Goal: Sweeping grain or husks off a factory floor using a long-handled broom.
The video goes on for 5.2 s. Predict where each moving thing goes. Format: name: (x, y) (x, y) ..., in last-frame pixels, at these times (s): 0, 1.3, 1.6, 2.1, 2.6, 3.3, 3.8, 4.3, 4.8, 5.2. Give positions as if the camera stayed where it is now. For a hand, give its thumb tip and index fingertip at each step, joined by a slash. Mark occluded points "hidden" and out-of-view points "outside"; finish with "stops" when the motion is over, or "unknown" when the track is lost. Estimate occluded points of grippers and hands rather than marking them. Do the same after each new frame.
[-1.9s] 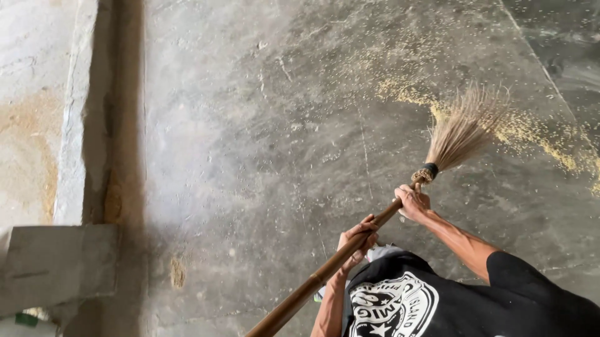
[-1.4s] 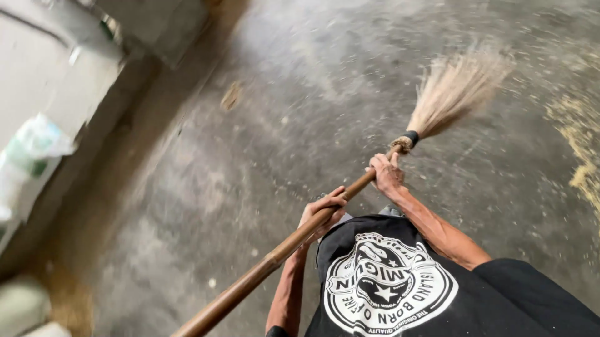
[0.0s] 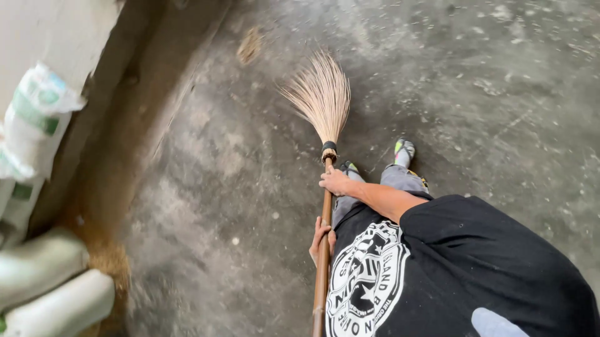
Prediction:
long-handled straw broom: (329, 167) outside outside (520, 66) (321, 65) (254, 149) (301, 103) (395, 40) (496, 41) (558, 62)
left hand: (331, 231)/(328, 227) (559, 145)/(576, 142) (561, 135)/(573, 130) (435, 104)/(440, 101) (303, 146)/(301, 139) (282, 202)/(278, 198) (301, 156)/(298, 152) (364, 86)/(365, 79) (446, 51)/(451, 45) (487, 45)/(509, 37)
right hand: (332, 188)/(325, 185) (571, 146)/(578, 143) (560, 139)/(573, 133) (466, 89)/(474, 81) (312, 100)/(313, 93) (277, 174)/(269, 172) (311, 132)/(302, 129) (378, 71)/(376, 68) (460, 72)/(467, 59) (509, 79)/(517, 81)

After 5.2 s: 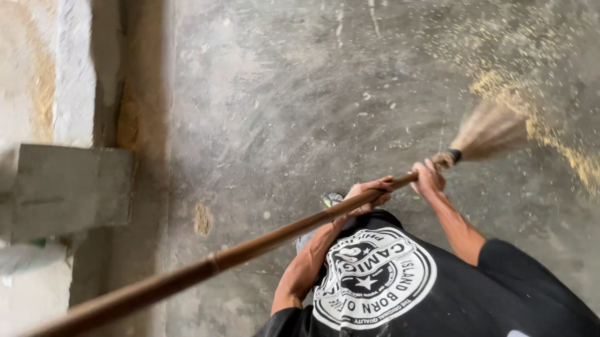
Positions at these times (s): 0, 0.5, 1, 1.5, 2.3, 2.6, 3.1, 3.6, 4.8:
long-handled straw broom: (431, 168) (389, 157) (237, 187) (178, 281) (189, 290) (195, 258) (221, 186) (281, 118) (313, 82)
left hand: (379, 203)/(389, 187) (347, 202)/(350, 193) (243, 269)/(236, 262) (229, 334)/(221, 333) outside (203, 311)/(201, 308) (221, 239)/(218, 235) (259, 160)/(257, 154) (274, 126)/(274, 116)
right hand: (409, 173)/(415, 172) (377, 163)/(382, 160) (249, 205)/(249, 200) (212, 289)/(206, 288) (224, 290)/(214, 295) (227, 264)/(218, 267) (243, 204)/(235, 203) (286, 142)/(282, 137) (310, 104)/(313, 100)

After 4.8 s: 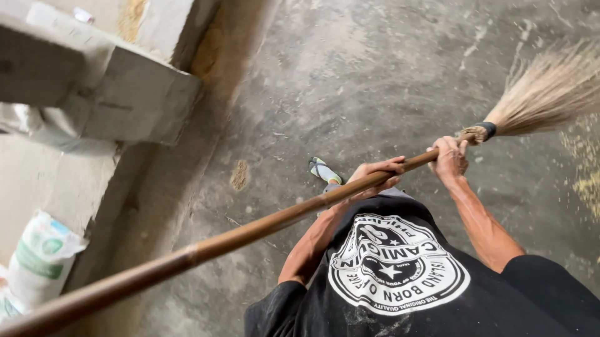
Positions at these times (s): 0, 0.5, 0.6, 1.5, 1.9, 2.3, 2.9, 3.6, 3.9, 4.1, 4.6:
long-handled straw broom: (455, 145) (286, 129) (260, 143) (227, 198) (250, 158) (307, 115) (440, 94) (542, 115) (509, 73) (449, 38) (294, 25)
left hand: (396, 180)/(402, 171) (278, 213)/(274, 206) (267, 228)/(261, 222) (247, 244)/(243, 241) (259, 215)/(255, 210) (292, 169)/(290, 163) (390, 116)/(393, 109) (462, 116)/(477, 109) (428, 97)/(438, 88) (376, 84)/(384, 72) (285, 98)/(281, 89)
right hand: (428, 150)/(433, 149) (286, 157)/(286, 148) (267, 173)/(266, 165) (255, 213)/(247, 212) (267, 181)/(260, 178) (307, 140)/(304, 135) (412, 117)/(415, 106) (492, 119)/(501, 122) (458, 87)/(468, 85) (409, 64)/(417, 61) (292, 70)/(295, 62)

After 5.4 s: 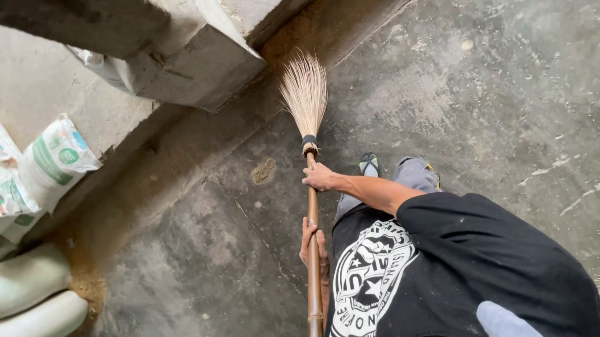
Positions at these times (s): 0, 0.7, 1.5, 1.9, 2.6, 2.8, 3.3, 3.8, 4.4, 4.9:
long-handled straw broom: (310, 162) (382, 137) (563, 210) outside outside outside (449, 60) (356, 109) (411, 71) (566, 102)
left hand: (320, 233)/(317, 226) (361, 201)/(361, 194) (514, 219)/(524, 215) (597, 262)/outside outside (577, 169)/(596, 162) (427, 149)/(428, 139) (388, 184)/(382, 176) (404, 131)/(403, 123) (521, 120)/(530, 112)
right hand: (315, 186)/(308, 183) (367, 165)/(361, 155) (505, 204)/(516, 202) (578, 255)/(582, 262) outside (575, 140)/(585, 138) (412, 100)/(415, 92) (359, 148)/(352, 145) (394, 110)/(386, 101) (506, 120)/(507, 114)

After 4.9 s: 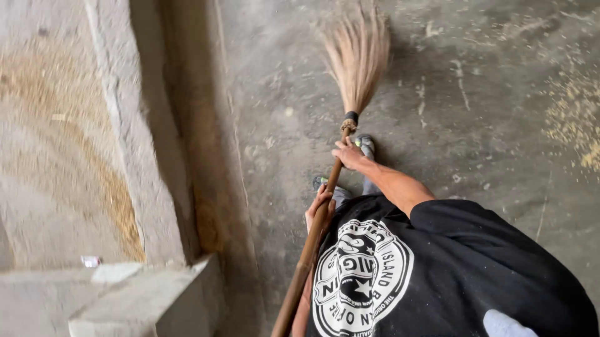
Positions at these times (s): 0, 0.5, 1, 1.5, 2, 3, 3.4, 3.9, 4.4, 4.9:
long-handled straw broom: (345, 138) (456, 140) (528, 151) (388, 59) (237, 140) (233, 146) (282, 81) (405, 48) (519, 53) outside
left hand: (333, 200)/(330, 193) (413, 163)/(418, 154) (456, 135)/(472, 150) (341, 140)/(342, 127) (279, 212)/(270, 209) (260, 195)/(253, 192) (282, 137)/(277, 131) (360, 81)/(362, 70) (441, 61)/(464, 49) outside
right hand: (341, 159)/(336, 157) (431, 150)/(431, 145) (483, 146)/(491, 148) (362, 94)/(364, 85) (258, 168)/(253, 163) (261, 163)/(251, 165) (293, 110)/(286, 108) (386, 75)/(387, 70) (474, 68)/(482, 69) outside

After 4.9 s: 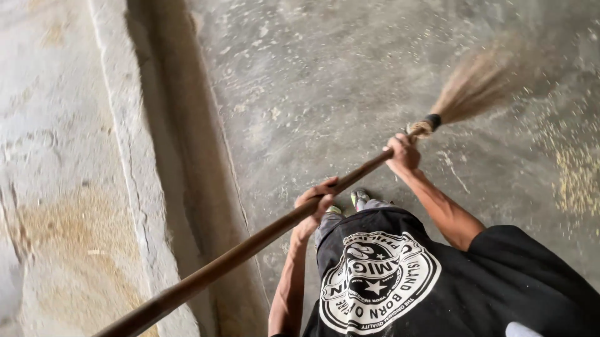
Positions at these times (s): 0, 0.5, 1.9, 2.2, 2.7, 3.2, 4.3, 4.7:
long-handled straw broom: (409, 139) (234, 181) (248, 178) (298, 135) (384, 107) (415, 75) (181, 164) (204, 207)
left hand: (335, 200)/(337, 194) (246, 296)/(247, 291) (242, 247)/(243, 243) (260, 186)/(262, 185) (323, 124)/(325, 123) (341, 89)/(344, 86) (220, 225)/(216, 222) (239, 236)/(238, 233)
right hand: (384, 148)/(390, 147) (247, 204)/(247, 199) (273, 199)/(263, 198) (305, 163)/(301, 156) (374, 129)/(374, 126) (402, 95)/(410, 95) (213, 189)/(209, 184) (245, 217)/(240, 221)

